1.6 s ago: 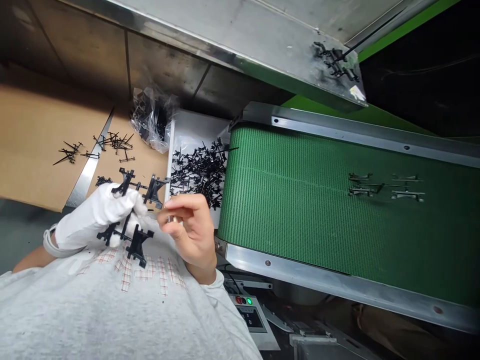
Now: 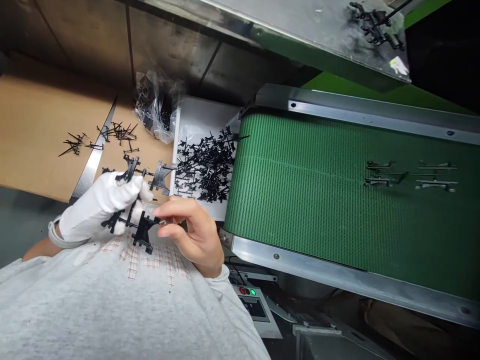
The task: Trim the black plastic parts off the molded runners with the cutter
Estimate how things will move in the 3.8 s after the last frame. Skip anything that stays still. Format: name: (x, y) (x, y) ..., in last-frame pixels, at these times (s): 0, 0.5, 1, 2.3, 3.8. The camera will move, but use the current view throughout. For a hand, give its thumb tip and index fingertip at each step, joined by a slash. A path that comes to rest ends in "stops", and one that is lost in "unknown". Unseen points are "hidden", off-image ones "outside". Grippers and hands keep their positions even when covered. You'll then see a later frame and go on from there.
black molded runner with plastic parts: (137, 198) (136, 190) (134, 182) (132, 183) (170, 176)
slim metal cutter: (164, 222) (171, 227) (162, 227) (173, 215) hidden
left hand: (160, 183)/(140, 201) (152, 161)/(139, 187) (145, 148)/(137, 180) (142, 151)/(134, 178) (166, 171)/(169, 171)
right hand: (152, 235)/(149, 219) (158, 244)/(155, 219) (152, 242)/(151, 221) (155, 238)/(152, 207) (170, 170)/(170, 171)

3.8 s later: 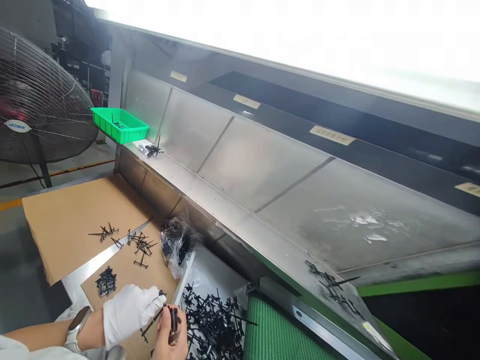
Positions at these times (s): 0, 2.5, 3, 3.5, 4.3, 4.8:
black molded runner with plastic parts: (159, 316) (120, 265) (126, 272) (132, 281) (136, 311) (135, 316)
slim metal cutter: hidden hidden (137, 318) (141, 316) (154, 310) (156, 314)
left hand: (158, 306)/(159, 308) (135, 242)/(126, 257) (143, 243)/(130, 268) (151, 251)/(136, 279) (158, 286)/(136, 310) unknown

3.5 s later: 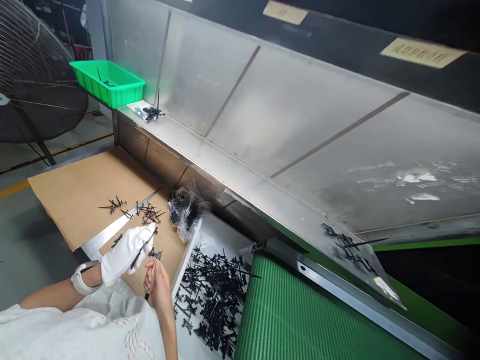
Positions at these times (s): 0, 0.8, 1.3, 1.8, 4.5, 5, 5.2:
black molded runner with plastic parts: (143, 250) (148, 276) (148, 281) (147, 286) hidden (154, 284) (158, 290)
slim metal cutter: (157, 274) (166, 275) (167, 279) (166, 280) (163, 281) (166, 284) (178, 302)
left hand: (159, 223)/(148, 247) (167, 255)/(148, 275) unknown

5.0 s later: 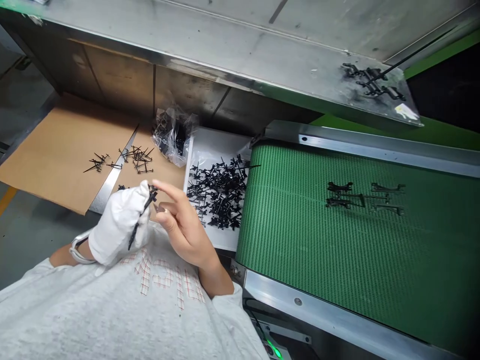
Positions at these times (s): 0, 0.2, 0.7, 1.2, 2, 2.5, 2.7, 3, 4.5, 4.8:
black molded runner with plastic parts: (143, 215) (149, 218) (157, 228) (160, 231) (155, 228) (156, 211) (157, 210) (165, 203) (168, 211) (172, 214)
slim metal cutter: (160, 209) (179, 217) (170, 228) hidden hidden (172, 225) (174, 222) (189, 209) (184, 223) (193, 220)
left hand: (161, 182)/(137, 221) (164, 179)/(144, 221) (156, 193)/(148, 234) (156, 200)/(142, 229) (157, 197)/(139, 226) (162, 183)/(150, 210) (163, 183)/(153, 207) (167, 188)/(162, 209) (174, 195)/(156, 215) unknown
right hand: (154, 217)/(149, 190) (176, 216)/(169, 215) (161, 240)/(159, 225) (150, 242)/(155, 222) (152, 233)/(151, 225) (129, 243)/(152, 214) (135, 240)/(153, 216) (158, 216)/(177, 199) (188, 220)/(169, 203) (163, 227)/(172, 195)

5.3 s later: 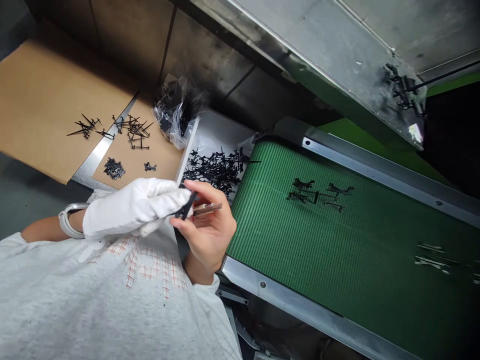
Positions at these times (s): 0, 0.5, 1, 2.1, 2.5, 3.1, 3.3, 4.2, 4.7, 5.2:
black molded runner with plastic parts: (183, 204) (183, 206) (183, 213) (183, 214) (182, 214) (184, 218) (180, 214) (178, 202) (172, 197) (169, 200)
slim metal cutter: (206, 208) (200, 214) (192, 222) (192, 219) (192, 218) (204, 208) (208, 203) (213, 212) (215, 212) (196, 207)
left hand: (192, 194)/(167, 214) (198, 205)/(167, 220) (200, 216)/(169, 226) (192, 209)/(167, 225) (191, 208)/(168, 223) (196, 210)/(162, 223) (191, 201)/(161, 223) (182, 206)/(156, 217) (196, 219)/(174, 196) (177, 195)/(157, 198)
right hand: (168, 216)/(181, 183) (197, 226)/(189, 178) (182, 232)/(180, 192) (184, 232)/(172, 197) (182, 228)/(172, 199) (184, 216)/(169, 198) (188, 204)/(176, 187) (188, 209)/(178, 194) (188, 201)/(185, 194) (166, 201)/(169, 197)

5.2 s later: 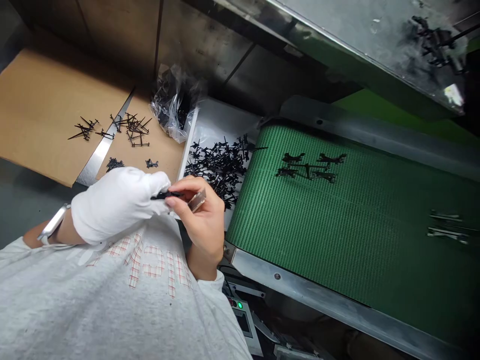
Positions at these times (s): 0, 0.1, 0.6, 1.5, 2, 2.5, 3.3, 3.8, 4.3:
black molded runner with plastic parts: (168, 195) (167, 194) (181, 201) (182, 194) stops
slim metal cutter: (197, 200) (199, 199) (209, 193) (200, 206) (197, 207) (201, 210) (197, 207) (203, 206) (219, 195)
left hand: (175, 189)/(156, 194) (178, 191)/(159, 193) (193, 219)/(189, 207) (164, 201)/(184, 210) (166, 204)/(185, 212) (163, 206)/(179, 212) (163, 206)/(179, 210) (163, 203)/(178, 211) (163, 201)/(181, 211)
right hand: (165, 196)/(168, 192) (168, 193)/(170, 191) (186, 198)/(176, 194) (193, 212)/(184, 182) (191, 209)/(181, 188) (194, 212)/(185, 188) (192, 209)/(182, 191) (197, 208)/(188, 189) (209, 201)/(203, 182)

